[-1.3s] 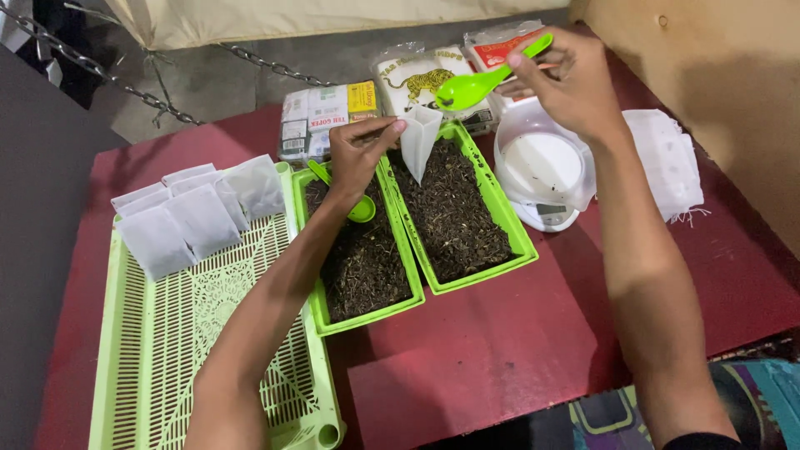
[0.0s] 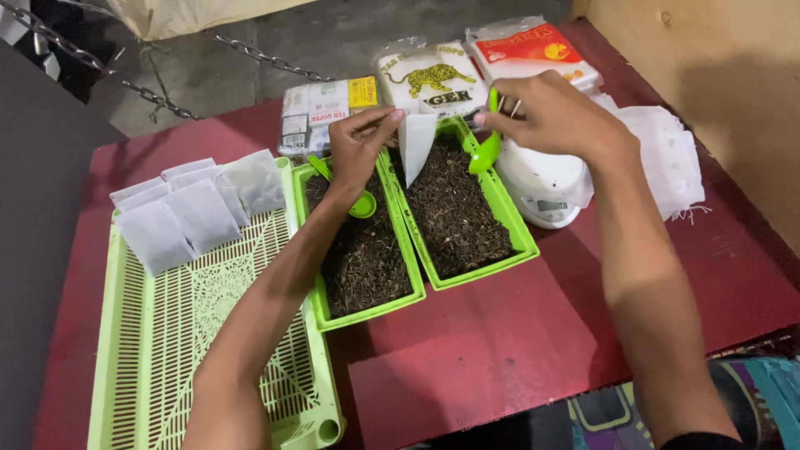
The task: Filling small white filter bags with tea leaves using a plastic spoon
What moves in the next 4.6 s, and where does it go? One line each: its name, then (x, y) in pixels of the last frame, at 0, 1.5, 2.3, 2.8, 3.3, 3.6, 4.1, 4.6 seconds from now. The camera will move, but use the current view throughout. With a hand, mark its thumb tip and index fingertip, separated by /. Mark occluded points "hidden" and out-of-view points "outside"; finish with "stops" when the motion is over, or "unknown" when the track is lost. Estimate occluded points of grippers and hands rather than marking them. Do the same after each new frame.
green plastic spoon: (492, 135) (471, 133) (478, 129) (472, 118) (468, 116) (467, 118) (475, 115) (494, 70)
right hand: (479, 121)/(513, 121) (466, 123)/(477, 125) (482, 114)/(487, 118) (472, 108)/(482, 110) (468, 107)/(476, 106) (469, 109)/(472, 109) (483, 94)/(494, 102) (513, 46)/(517, 49)

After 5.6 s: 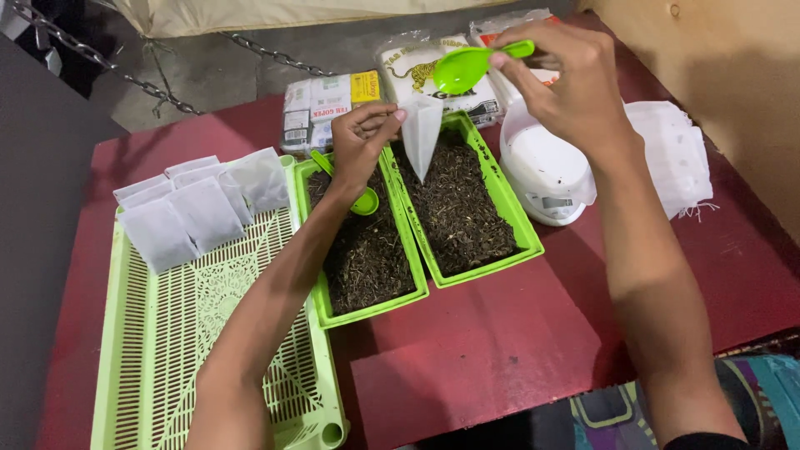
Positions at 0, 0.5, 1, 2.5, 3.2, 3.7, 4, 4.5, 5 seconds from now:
white filter bag: (421, 136) (415, 131) (412, 137) (407, 133) (396, 122) (395, 120) (391, 117) (393, 123) (394, 124)
green plastic spoon: (480, 61) (499, 124) (503, 175) (477, 123) (432, 152) (428, 133) (423, 137) (434, 161) (451, 133)
left hand: (403, 118)/(399, 108) (399, 113)/(396, 103) (396, 108)/(397, 98) (393, 107)/(391, 100) (376, 103)/(375, 98) stops
right hand: (490, 57)/(497, 46) (479, 102)/(519, 103) (481, 151)/(481, 153) (474, 79)/(489, 89) (435, 126)/(436, 127) (439, 121)/(433, 117) (433, 128)/(425, 127) (437, 147)/(435, 149) (460, 118)/(461, 122)

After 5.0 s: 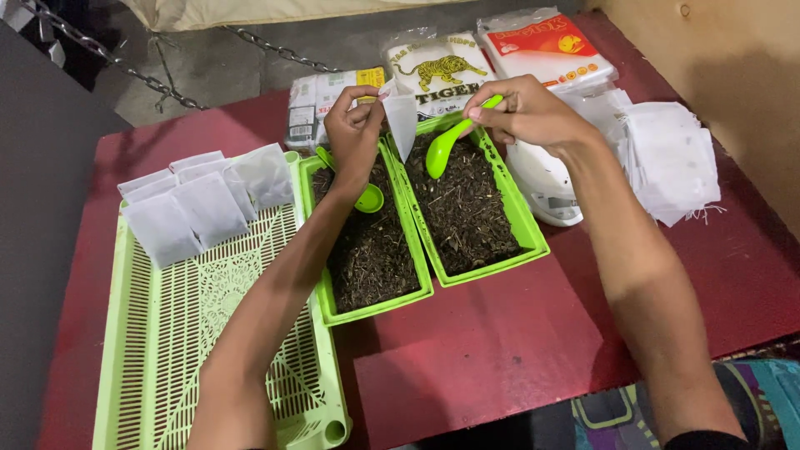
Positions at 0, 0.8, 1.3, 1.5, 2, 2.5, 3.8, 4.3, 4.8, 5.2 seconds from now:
white filter bag: (400, 121) (424, 136) (431, 135) (425, 130) (429, 140) (429, 141) (428, 145) (429, 143) (422, 127) (421, 129)
green plastic spoon: (458, 131) (519, 125) (521, 134) (520, 123) (513, 124) (500, 128) (472, 86) (455, 92) (495, 68) (474, 102)
left hand: (383, 103)/(383, 94) (418, 121)/(420, 108) (418, 119)/(414, 108) (413, 115)/(411, 104) (417, 121)/(413, 112) (420, 122)/(417, 113) (418, 121)/(419, 117) (416, 119)/(416, 113) (407, 113)/(404, 102) (406, 113)/(405, 104)
right hand: (467, 116)/(468, 120) (525, 101)/(517, 98) (522, 113)/(516, 83) (520, 110)/(513, 69) (517, 116)/(509, 78) (496, 115)/(497, 87) (487, 69)/(482, 55) (478, 94)/(464, 97) (504, 59)/(501, 17) (482, 100)/(468, 81)

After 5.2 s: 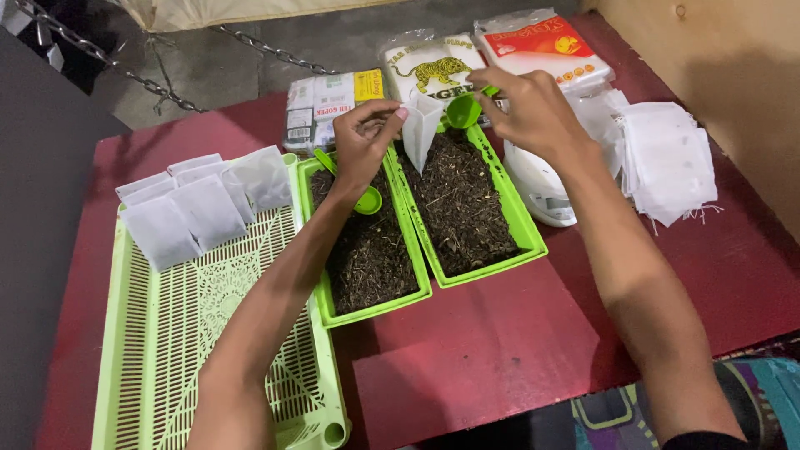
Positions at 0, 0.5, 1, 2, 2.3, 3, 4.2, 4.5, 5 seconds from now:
white filter bag: (420, 130) (419, 130) (421, 130) (425, 132) (425, 135) (417, 124) (422, 83) (421, 90) (429, 114)
green plastic spoon: (472, 103) (469, 116) (479, 109) (502, 61) (478, 74) (473, 114) (466, 114) stops
left hand: (404, 115)/(403, 105) (405, 115)/(404, 108) (405, 116)/(405, 108) (408, 117)/(406, 107) (407, 116)/(406, 107) (398, 109)/(399, 100) (377, 97)/(413, 88) (424, 133)/(433, 133) (428, 138)/(427, 131)
right hand: (481, 101)/(467, 82) (474, 112)/(464, 107) (481, 101)/(482, 91) (516, 46)/(524, 33) (480, 68)/(477, 59) (483, 114)/(473, 106) (447, 109)/(451, 117) (447, 119)/(448, 114) (434, 143)/(439, 126)

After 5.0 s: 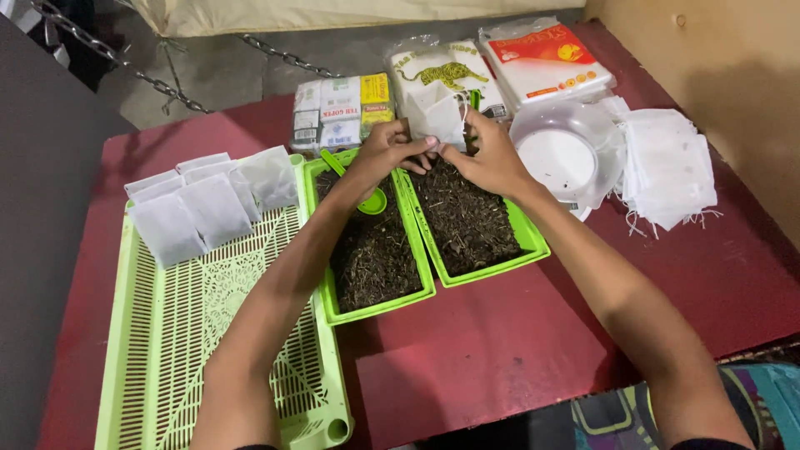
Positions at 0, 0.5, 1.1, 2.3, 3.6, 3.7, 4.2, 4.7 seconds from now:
white filter bag: (436, 117) (441, 105) (432, 102) (433, 112) (437, 115) (437, 117) (432, 123) (436, 134)
right hand: (441, 146)/(446, 129) (457, 128)/(446, 125) (455, 131)/(455, 116) (447, 128)/(443, 128) (445, 138)/(445, 133) (442, 139)/(444, 139) (446, 134)/(454, 131) (449, 128)/(453, 134)

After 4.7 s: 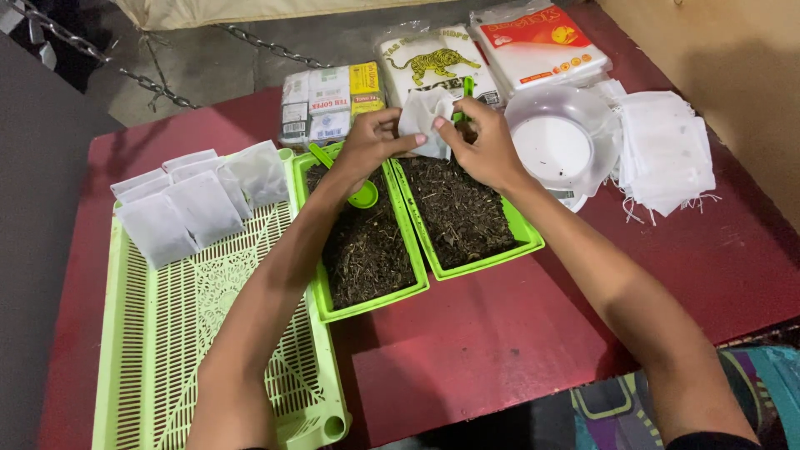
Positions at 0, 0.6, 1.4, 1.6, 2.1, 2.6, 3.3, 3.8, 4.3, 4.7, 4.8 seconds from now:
white filter bag: (425, 122) (429, 121) (424, 125) (430, 123) (424, 125) (418, 126) (410, 118) stops
green plastic spoon: (464, 110) (464, 110) (464, 110) (464, 110) (464, 110) (464, 110) (464, 110) (464, 110) (470, 125) (495, 153) (499, 160)
left hand: (423, 139)/(419, 116) (418, 118)/(417, 111) (405, 112)/(403, 102) (411, 120)/(412, 108) (409, 114)/(406, 104) (407, 113)/(401, 106) (399, 100)/(393, 97) (392, 97)/(390, 86) (392, 96)/(392, 89) stops
right hand: (438, 116)/(442, 122) (437, 125)/(450, 107) (444, 109)/(456, 83) (444, 109)/(455, 84) (445, 109)/(443, 94) (446, 113)/(457, 102) (460, 142)/(458, 138) (450, 121)/(449, 75) (473, 123)/(464, 122) (488, 152)/(505, 146) (494, 158)/(511, 152)

